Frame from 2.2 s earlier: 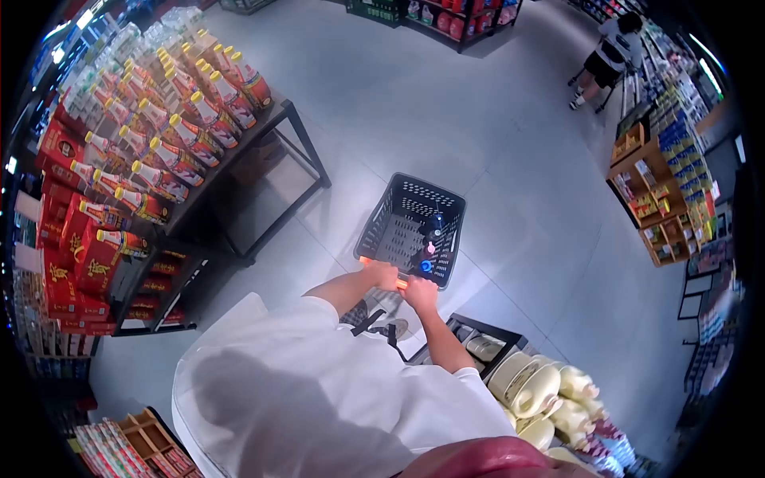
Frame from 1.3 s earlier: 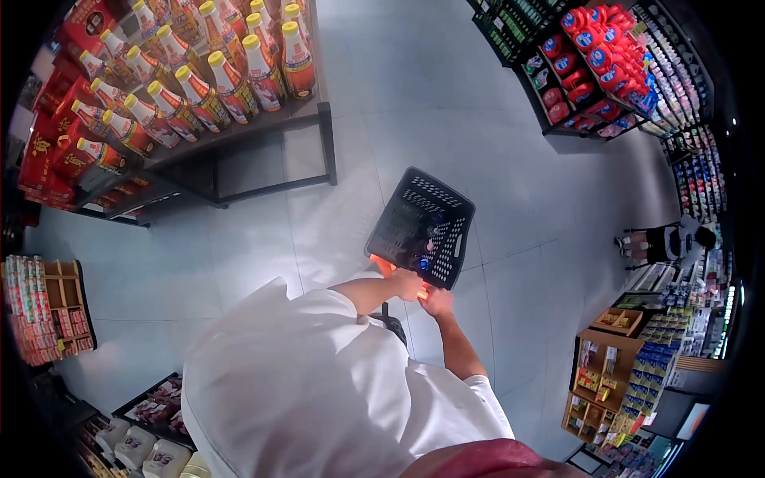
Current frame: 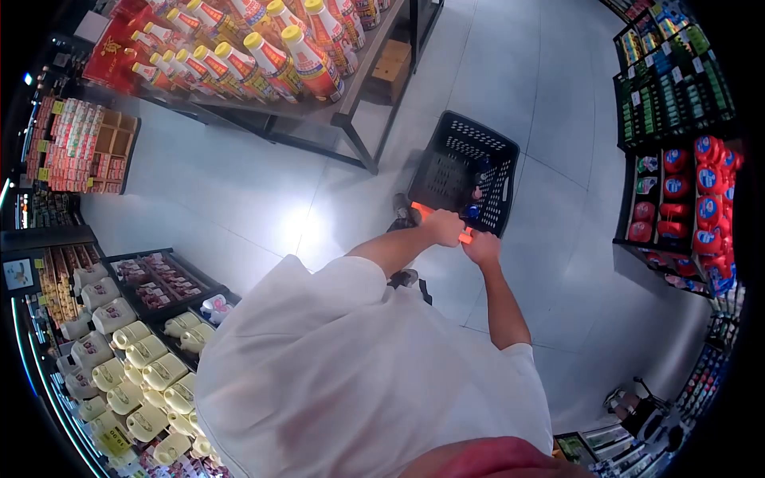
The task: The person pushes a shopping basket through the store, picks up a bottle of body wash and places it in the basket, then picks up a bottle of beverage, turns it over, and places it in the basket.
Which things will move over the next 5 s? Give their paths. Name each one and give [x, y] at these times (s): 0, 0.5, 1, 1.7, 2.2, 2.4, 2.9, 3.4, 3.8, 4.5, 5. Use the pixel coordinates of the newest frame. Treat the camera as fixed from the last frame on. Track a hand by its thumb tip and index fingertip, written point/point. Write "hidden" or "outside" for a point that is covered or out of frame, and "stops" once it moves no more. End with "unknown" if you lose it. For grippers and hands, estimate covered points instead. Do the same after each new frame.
black shopping basket with orange handle: [466, 174] [473, 145] [489, 133] stops
beverage bottle with yellow cap: [314, 66] [314, 66] [314, 66] [314, 65] [417, 68] [484, 90] [546, 126] [543, 132] [517, 97] [494, 125] [469, 156]
left hand: [452, 240]/[451, 234] [471, 192]/[469, 191] [426, 97]/[422, 95] [313, 41]/[296, 43] outside outside [542, 11]/[568, 33] [540, 25]/[559, 41] [571, 45]/[576, 49] [506, 106]/[507, 95] [472, 160]/[476, 154]
right hand: [466, 241]/[472, 240] [484, 199]/[488, 197] [449, 131]/[448, 127] [337, 70]/[338, 66] [462, 79]/[418, 86] [522, 93]/[469, 101] [574, 137]/[531, 128] [572, 145]/[527, 142] [534, 119]/[514, 121] [502, 134]/[488, 131] [477, 161]/[467, 158]

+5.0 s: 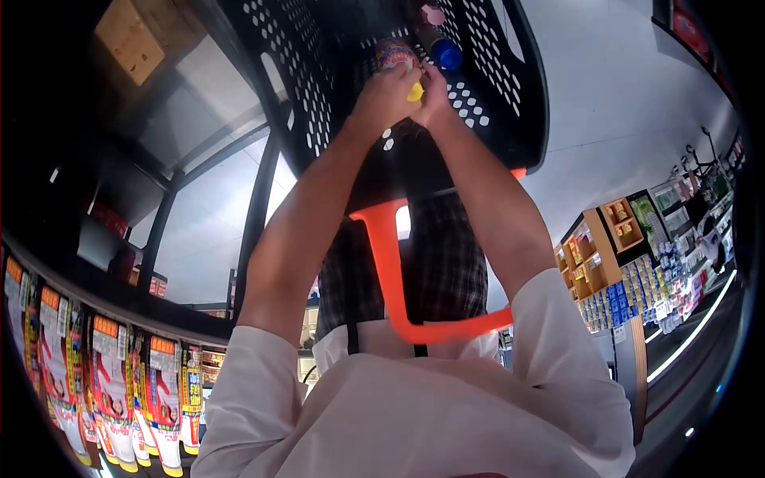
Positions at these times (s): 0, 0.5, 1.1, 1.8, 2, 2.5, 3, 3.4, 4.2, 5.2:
black shopping basket with orange handle: [388, 90] [388, 90] [388, 90] [388, 90] [388, 90] [391, 87] [384, 61] outside hidden hidden
beverage bottle with yellow cap: [400, 66] [405, 47] [406, 41] [409, 65] stops
left hand: [418, 98]/[416, 77] [420, 77]/[425, 59] [417, 73]/[420, 49] unknown
right hand: [423, 62]/[400, 63] [425, 53]/[408, 54] [428, 48]/[411, 53] [491, 330]/[490, 301] [473, 371]/[476, 366] [475, 320]/[483, 311] [485, 305]/[493, 294] [489, 290]/[495, 272] unknown

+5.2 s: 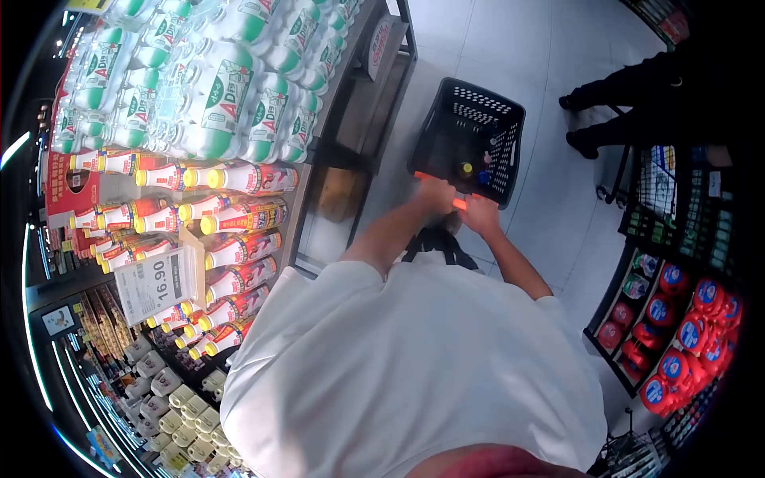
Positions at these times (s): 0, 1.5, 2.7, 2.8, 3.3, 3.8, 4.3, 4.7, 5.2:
black shopping basket with orange handle: [469, 141] [491, 22] outside outside outside outside outside outside outside
left hand: [448, 206]/[444, 199] [495, 49]/[491, 50] outside outside outside outside outside outside outside
right hand: [463, 213]/[468, 207] [506, 57]/[511, 57] outside outside outside outside outside outside outside

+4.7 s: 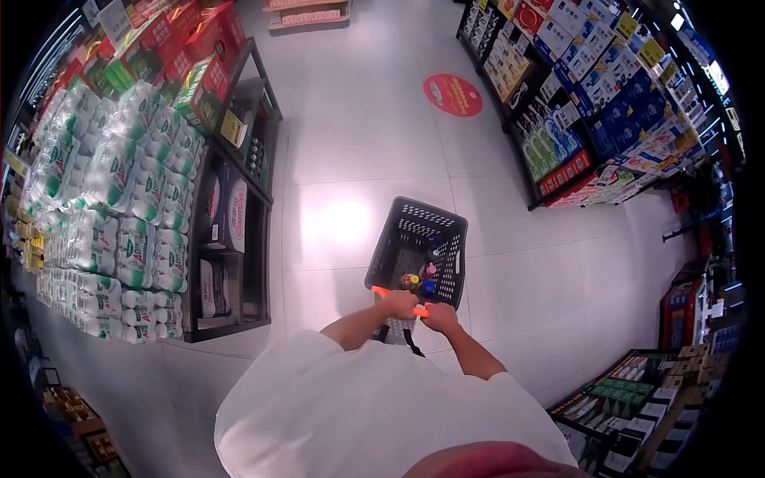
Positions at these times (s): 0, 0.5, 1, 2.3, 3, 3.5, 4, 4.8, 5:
black shopping basket with orange handle: [420, 252] [430, 201] [436, 152] [387, 70] [367, 40] [348, 27] [328, 23] [301, 14] [293, 14]
left hand: [413, 317]/[409, 310] [434, 262]/[428, 255] [438, 201]/[430, 202] [409, 94]/[401, 96] [386, 54]/[379, 58] [368, 35]/[362, 39] [352, 24]/[348, 28] [323, 13]/[320, 17] [315, 14]/[311, 18]
right hand: [422, 320]/[429, 314] [444, 261]/[450, 256] [449, 199]/[453, 195] [415, 97]/[417, 93] [390, 58]/[392, 55] [372, 40]/[374, 38] [357, 30]/[358, 29] [325, 16]/[325, 15] [316, 15]/[317, 13]

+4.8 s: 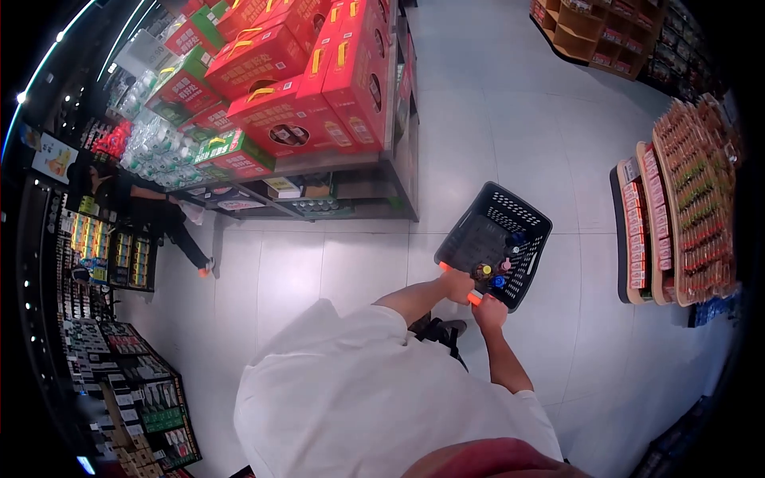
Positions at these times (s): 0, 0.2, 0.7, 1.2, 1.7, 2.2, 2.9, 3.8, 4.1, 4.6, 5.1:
black shopping basket with orange handle: [494, 245] [503, 224] [517, 169] [521, 126] [529, 87] [525, 61] [504, 30] [493, 4] outside outside outside
left hand: [465, 303]/[461, 294] [481, 281]/[477, 272] [517, 223]/[512, 220] [534, 175]/[530, 173] [537, 121]/[531, 121] [532, 87]/[527, 87] [521, 48]/[518, 51] [505, 18]/[499, 21] [499, 9]/[494, 12] outside outside
right hand: [477, 304]/[484, 304] [491, 282]/[499, 283] [525, 229]/[533, 228] [542, 181]/[548, 181] [544, 128]/[548, 128] [538, 94]/[541, 95] [527, 55]/[530, 56] [507, 17]/[510, 20] [500, 10]/[504, 12] outside/[492, 1] outside

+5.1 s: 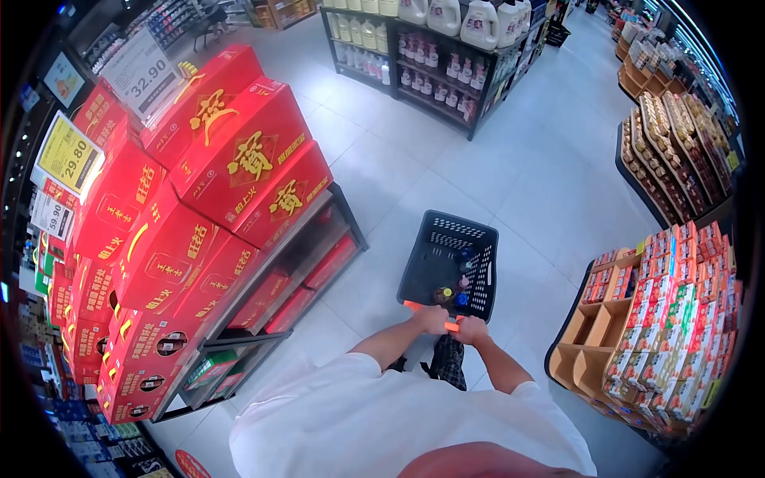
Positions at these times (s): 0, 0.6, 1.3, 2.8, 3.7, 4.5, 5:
black shopping basket with orange handle: [449, 265] [467, 202] [449, 145] [384, 72] [344, 53] [319, 37] [306, 34]
left hand: [444, 331]/[439, 324] [466, 260]/[459, 257] [466, 188]/[460, 189] [410, 89]/[405, 95] [365, 63]/[363, 67] [331, 44]/[327, 48] [317, 41]/[314, 45]
right hand: [450, 333]/[461, 329] [476, 259]/[482, 257] [473, 190]/[476, 189] [415, 89]/[417, 90] [371, 62]/[374, 63] [335, 42]/[338, 44] [321, 38]/[323, 39]

